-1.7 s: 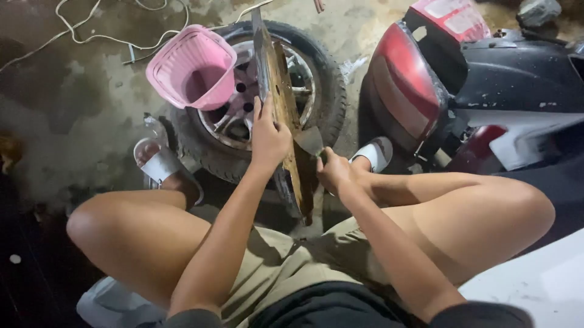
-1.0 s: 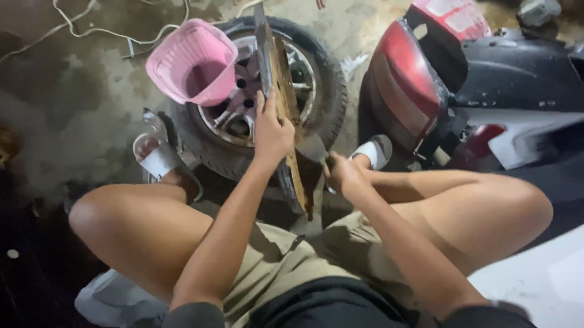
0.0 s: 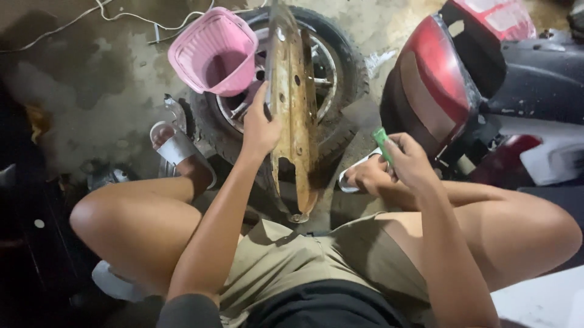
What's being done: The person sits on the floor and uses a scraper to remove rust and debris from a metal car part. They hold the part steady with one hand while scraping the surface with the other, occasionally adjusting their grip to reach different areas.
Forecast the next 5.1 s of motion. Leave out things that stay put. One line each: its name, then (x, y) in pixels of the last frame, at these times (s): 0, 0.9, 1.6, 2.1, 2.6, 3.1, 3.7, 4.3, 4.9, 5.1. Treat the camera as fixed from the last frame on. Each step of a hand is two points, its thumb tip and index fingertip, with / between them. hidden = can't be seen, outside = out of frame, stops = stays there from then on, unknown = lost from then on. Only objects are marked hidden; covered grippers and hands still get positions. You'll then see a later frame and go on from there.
long rusty metal car part: (290, 109) (298, 96) (310, 102) (309, 104) (311, 104) (315, 110) (312, 105) (315, 105) (307, 114) (310, 98)
green-handled scraper: (376, 130) (335, 168) (332, 162) (329, 166) (330, 159) (333, 162) (333, 165) (329, 175) (336, 155) (344, 152)
left hand: (276, 115)/(267, 80) (306, 113)/(300, 85) (314, 117)/(312, 81) (311, 117)/(309, 84) (317, 120)/(315, 86) (321, 122)/(320, 86) (317, 124)/(317, 87) (321, 120)/(318, 87) (308, 116)/(304, 89) (312, 116)/(308, 88)
right hand: (387, 142)/(384, 141) (333, 180)/(338, 166) (336, 170)/(335, 157) (331, 175)/(329, 162) (354, 187)/(346, 180) (355, 195)/(349, 189) (359, 196)/(350, 193) (361, 193)/(352, 194) (339, 163)/(348, 151) (345, 164)/(350, 152)

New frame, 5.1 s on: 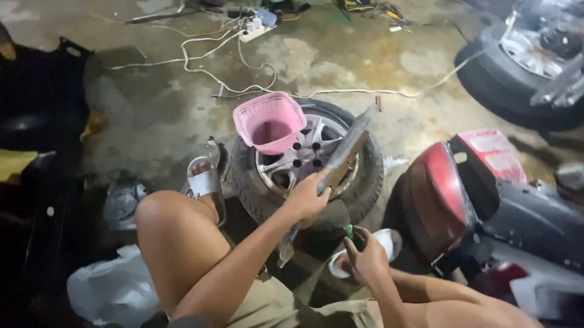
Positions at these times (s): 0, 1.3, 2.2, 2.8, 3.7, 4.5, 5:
long rusty metal car part: (331, 175) (296, 181) (313, 156) (332, 167) (337, 163) (349, 160) (350, 157)
green-handled scraper: (347, 229) (313, 215) (337, 213) (358, 215) (363, 234) (357, 218) (352, 218)
left hand: (330, 189)/(332, 167) (273, 202)/(275, 175) (294, 175)/(294, 149) (318, 164)/(321, 152) (341, 172)/(329, 149) (353, 173)/(343, 148) (354, 173)/(349, 149)
right hand: (346, 239)/(353, 230) (319, 226)/(322, 215) (343, 224)/(349, 217) (362, 222)/(366, 218) (368, 249)/(369, 238) (358, 229)/(359, 218) (354, 228)/(355, 216)

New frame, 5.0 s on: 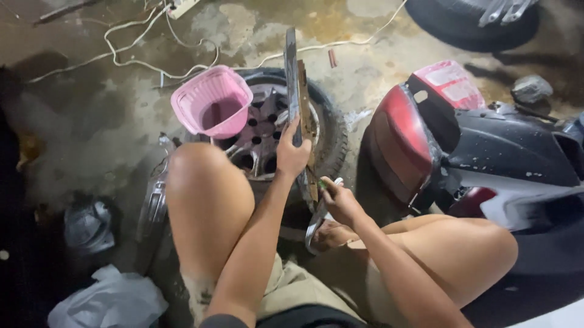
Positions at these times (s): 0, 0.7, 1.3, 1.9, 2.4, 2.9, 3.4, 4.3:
green-handled scraper: (320, 182) (340, 181) (333, 181) (333, 186) (332, 185) (331, 181) stops
left hand: (307, 137)/(298, 112) (297, 143)/(285, 114) (309, 144)/(294, 113) (307, 150)/(290, 119) (308, 149)/(295, 117) (309, 148)/(297, 116) stops
right hand: (324, 192)/(323, 180) (342, 200)/(341, 181) (337, 202)/(332, 185) (334, 201)/(331, 188) (337, 201)/(332, 184) (337, 200)/(333, 184) (332, 203)/(329, 184) (326, 202)/(323, 180)

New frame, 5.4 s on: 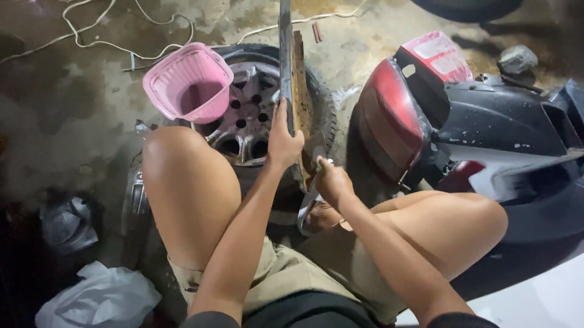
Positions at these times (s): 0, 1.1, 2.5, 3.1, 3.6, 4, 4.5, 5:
long rusty metal car part: (292, 97) (294, 95) (291, 104) (289, 121) stops
green-handled scraper: (318, 157) (318, 157) (334, 144) (312, 164) (309, 164) (310, 157) (310, 155) (306, 152)
left hand: (296, 131)/(284, 95) (300, 133)/(287, 97) (278, 122)/(263, 90) (285, 149)/(284, 112) (295, 131)/(281, 111) stops
right hand: (325, 179)/(319, 162) (321, 177)/(317, 162) (337, 156)/(338, 142) (315, 181)/(313, 166) (313, 182)/(311, 167) (315, 179)/(308, 169) (309, 171)/(309, 164) (303, 174)/(301, 164)

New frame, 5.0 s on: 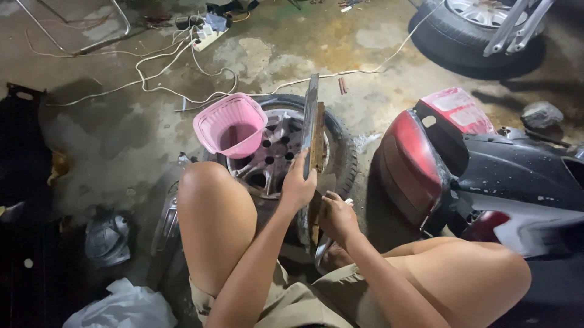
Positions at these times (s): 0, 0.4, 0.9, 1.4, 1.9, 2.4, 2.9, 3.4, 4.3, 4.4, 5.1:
left hand: (313, 169)/(307, 149) (314, 169)/(308, 149) (314, 169)/(307, 149) (315, 169)/(307, 149) (308, 171)/(301, 147) (302, 175)/(296, 149) (302, 174)/(296, 148) stops
right hand: (322, 209)/(321, 200) (319, 210)/(320, 200) (320, 209)/(320, 200) (320, 209)/(320, 200) (320, 214)/(321, 200) (318, 211)/(321, 200) (316, 215)/(316, 204) (315, 216)/(315, 205) (323, 206)/(324, 192) (321, 206)/(324, 190) (322, 203)/(323, 187)

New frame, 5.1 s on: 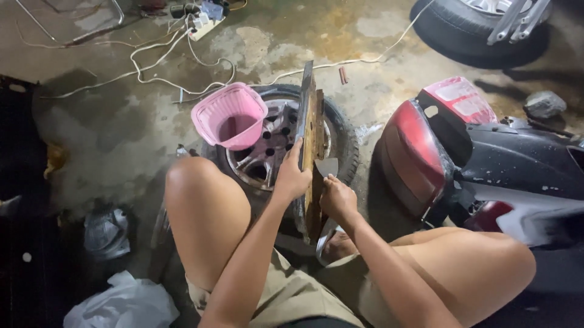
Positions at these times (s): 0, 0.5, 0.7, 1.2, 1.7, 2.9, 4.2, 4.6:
green-handled scraper: (328, 173) (329, 179) (329, 176) (328, 177) (330, 173) (333, 172) (343, 177) (349, 172)
right hand: (324, 194)/(325, 179) (324, 195)/(322, 187) (325, 195)/(324, 186) (325, 196)/(325, 185) (324, 195)/(325, 180) (336, 181)/(334, 170) (345, 184)/(351, 176) (350, 190)/(355, 169)

